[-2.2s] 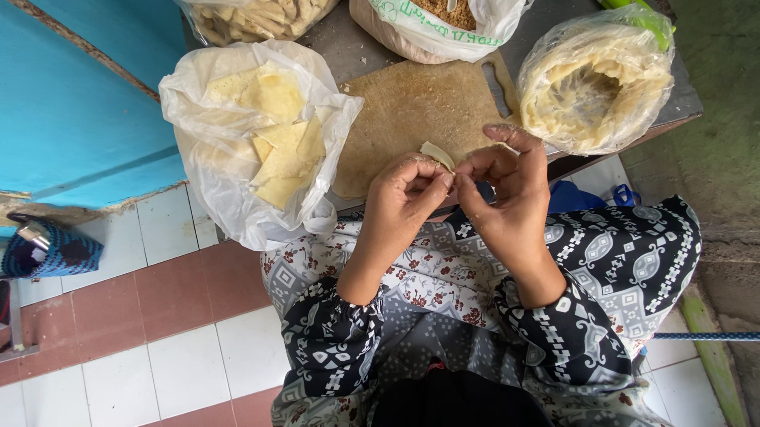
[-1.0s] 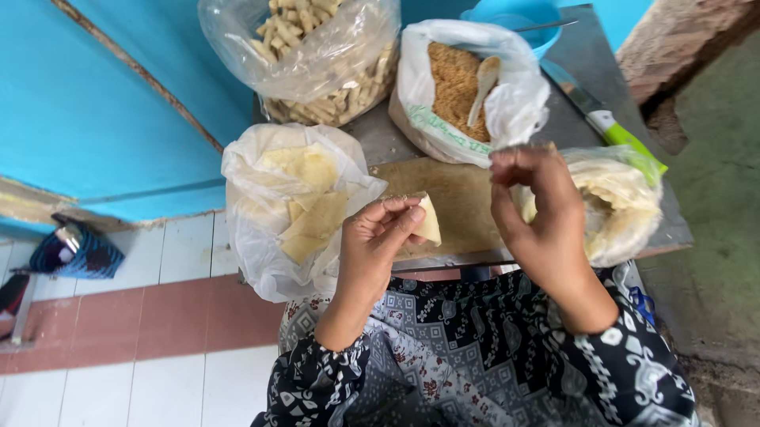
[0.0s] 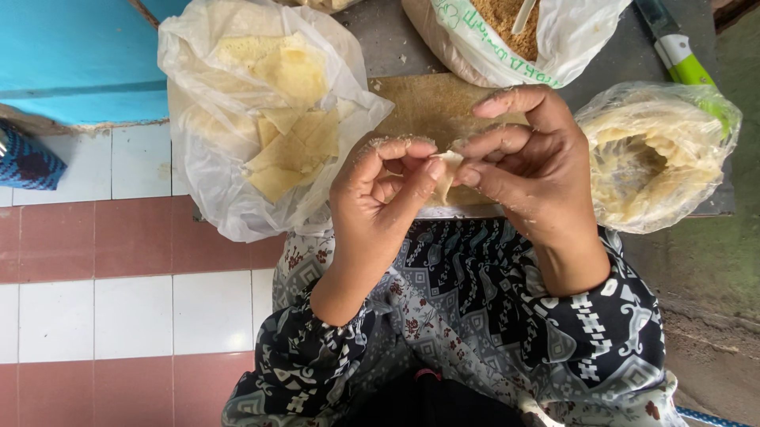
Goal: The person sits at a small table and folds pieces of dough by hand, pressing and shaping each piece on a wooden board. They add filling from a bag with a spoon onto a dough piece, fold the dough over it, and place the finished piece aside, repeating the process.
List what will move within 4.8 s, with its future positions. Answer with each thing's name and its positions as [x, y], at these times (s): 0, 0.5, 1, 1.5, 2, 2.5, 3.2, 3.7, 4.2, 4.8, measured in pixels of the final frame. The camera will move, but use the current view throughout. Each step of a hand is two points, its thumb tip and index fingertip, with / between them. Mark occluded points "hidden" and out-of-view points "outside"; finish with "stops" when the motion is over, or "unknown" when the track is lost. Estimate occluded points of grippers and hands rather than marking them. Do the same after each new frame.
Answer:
pale triangular dough wrapper: [445, 172] [445, 161] [443, 164] [442, 171] [448, 176] [448, 172] [450, 180] [444, 166] [449, 153] [458, 135]
left hand: [431, 169]/[425, 150] [427, 164]/[424, 148] [431, 162]/[423, 149] [429, 166]/[425, 147] [436, 165]/[432, 149] [438, 161]/[434, 148] [437, 161]/[438, 152] [434, 165]/[427, 152] [431, 159]/[425, 149] [409, 141]/[417, 130]
right hand: [467, 166]/[487, 109] [467, 154]/[494, 93] [451, 156]/[491, 99] [449, 165]/[483, 110] [454, 154]/[491, 104] [454, 154]/[493, 103] [457, 157]/[496, 105] [452, 155]/[495, 110] [461, 139]/[501, 84] [477, 126]/[501, 61]

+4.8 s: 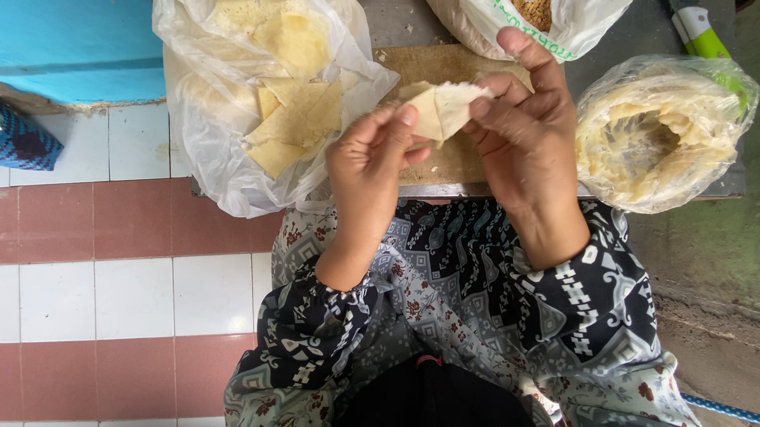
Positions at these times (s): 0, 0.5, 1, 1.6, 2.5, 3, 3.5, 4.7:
pale triangular dough wrapper: [457, 104] [515, 40] [352, 215] [464, 156] [458, 158] stops
pale angular dough wrapper: [420, 113] [317, 118] hidden hidden hidden hidden hidden hidden
left hand: [407, 116]/[416, 105] [283, 114]/[290, 93] [371, 200]/[361, 142] [424, 130]/[427, 114] [436, 125]/[433, 99] [431, 152]/[424, 121] [434, 154]/[425, 134] [437, 171]/[433, 150]
right hand: [479, 101]/[507, 31] [562, 16]/outside [374, 181]/[362, 111] [595, 176]/[597, 141] [631, 140]/[620, 130] [602, 158]/[568, 143] [487, 179]/[467, 124] [581, 6]/outside

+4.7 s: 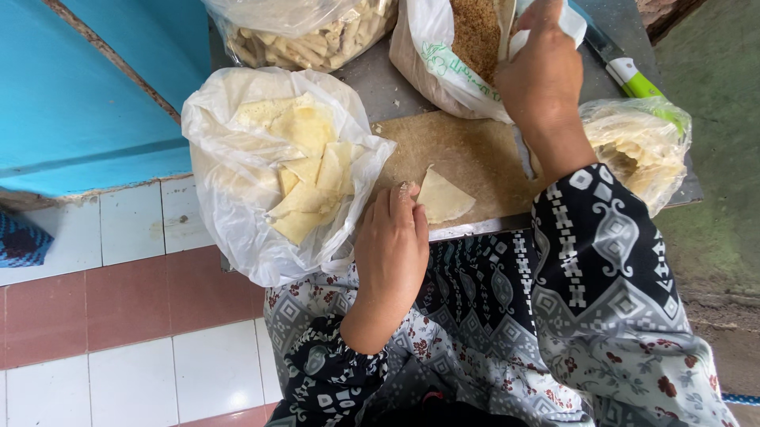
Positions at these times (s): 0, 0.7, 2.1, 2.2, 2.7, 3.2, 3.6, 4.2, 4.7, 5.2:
pale triangular dough wrapper: [443, 197] [443, 197] [443, 197] [443, 197] [443, 197] [437, 194] [438, 194] [436, 195] [433, 193] [428, 193]
white plastic spoon: [507, 26] [510, 22] [514, 114] [497, 151] [452, 199] [484, 70] [488, 67] [493, 62] stops
left hand: [420, 207]/[413, 189] [414, 206]/[408, 182] [410, 199]/[401, 171] [411, 198]/[401, 169] [415, 193]/[398, 155] [418, 196]/[401, 151] [429, 203]/[421, 191] [420, 203]/[414, 193] [420, 203]/[414, 191] [422, 207]/[421, 188]
right hand: [511, 62]/[530, 14] [538, 7]/[539, 12] [582, 99]/[563, 98] [561, 135]/[545, 139] [490, 230]/[492, 219] [515, 122]/[498, 93] [528, 73]/[517, 62] [579, 82]/[554, 53] [456, 187]/[461, 142] [442, 195]/[443, 154]

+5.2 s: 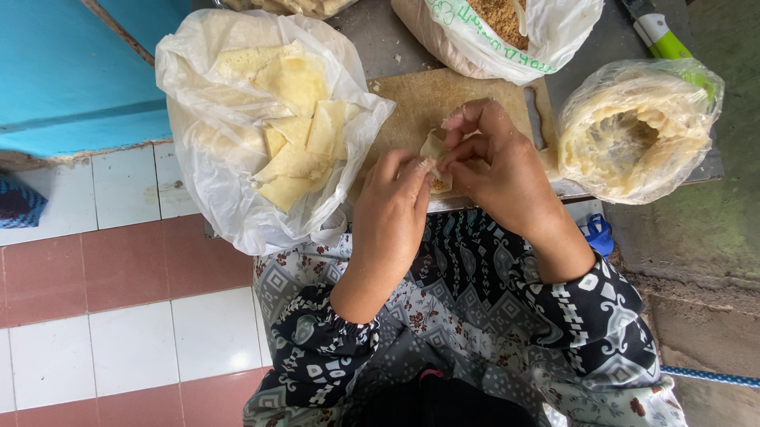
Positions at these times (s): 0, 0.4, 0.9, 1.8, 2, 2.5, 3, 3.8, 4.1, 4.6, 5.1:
pale triangular dough wrapper: [436, 164] [434, 162] [430, 162] [426, 160] [424, 157] [422, 166] [418, 161] [414, 169] [418, 162] stops
left hand: [427, 180]/[427, 159] [417, 185]/[421, 170] [424, 199]/[421, 179] [425, 189]/[421, 176] [420, 172]/[413, 166] [414, 169]/[409, 144] [411, 182]/[407, 170] [401, 171]/[397, 143] [409, 174]/[410, 147] [413, 172]/[408, 156] [401, 168]/[397, 153]
right hand: [449, 168]/[452, 123] [465, 199]/[446, 169] [448, 180]/[458, 159] [439, 181]/[462, 141] [433, 173]/[452, 138] [430, 189]/[440, 157] [430, 177]/[436, 144] [425, 179]/[429, 145] [426, 173]/[430, 135] [425, 169]/[429, 129] [422, 167]/[424, 119]

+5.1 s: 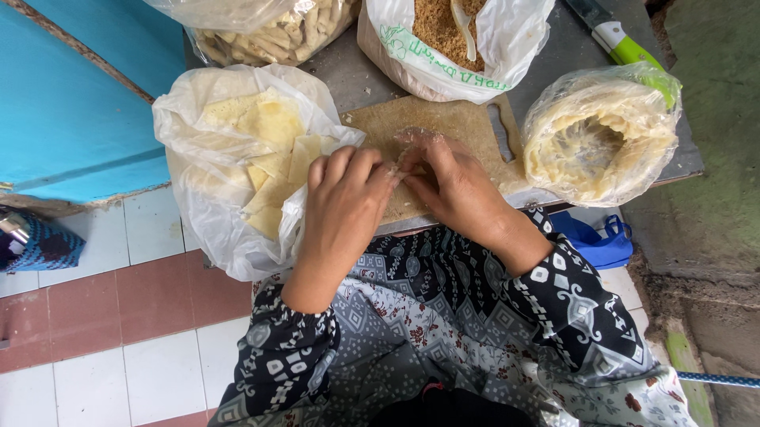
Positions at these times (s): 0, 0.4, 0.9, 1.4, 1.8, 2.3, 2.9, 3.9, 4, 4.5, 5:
pale triangular dough wrapper: [399, 173] [394, 171] [401, 159] [407, 147] [386, 158] hidden hidden hidden hidden hidden hidden
pale angular dough wrapper: hidden hidden hidden hidden hidden hidden [292, 110] [396, 196] [395, 201] [425, 181] [419, 178]
left hand: [390, 184]/[385, 170] [397, 178]/[393, 145] [395, 184]/[394, 135] [349, 169]/[310, 99] [216, 222]/[112, 212] [258, 207]/[234, 189] [308, 144]/[245, 97] [363, 220]/[378, 197] [362, 213]/[369, 197] [405, 168]/[395, 129] [396, 181]/[382, 183]
right hand: [410, 181]/[405, 137] [408, 177]/[408, 144] [414, 168]/[410, 127] [423, 153]/[426, 79] [398, 153]/[369, 81] unknown

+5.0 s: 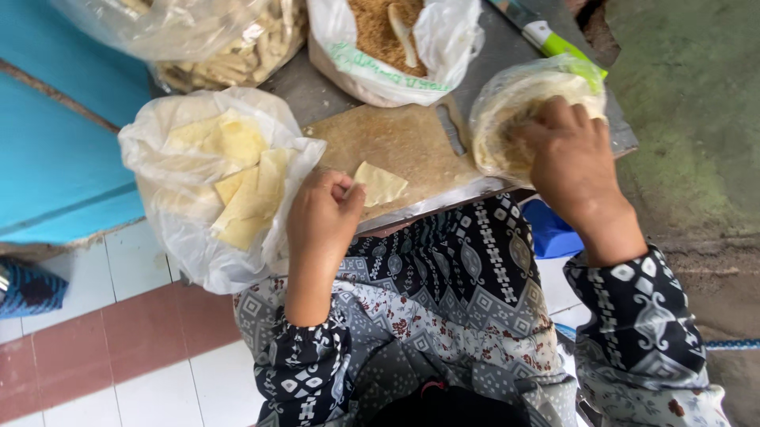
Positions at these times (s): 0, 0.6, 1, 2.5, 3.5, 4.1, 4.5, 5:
white plastic spoon: [403, 36] [403, 36] [403, 36] [442, 13] [394, 177] [406, 24] [410, 42] [410, 42]
left hand: [362, 186]/[349, 190] [364, 188]/[351, 188] [368, 186]/[358, 189] [368, 192]/[352, 165] [363, 187]/[344, 154] [372, 186]/[357, 162] [368, 194]/[368, 184] [368, 195]/[370, 183]
right hand: [538, 146]/[514, 134] [419, 196]/[376, 157] [431, 86]/[421, 25] outside [441, 206]/[434, 195] [415, 49]/[404, 41] [423, 73]/[424, 69] [402, 163]/[405, 157]

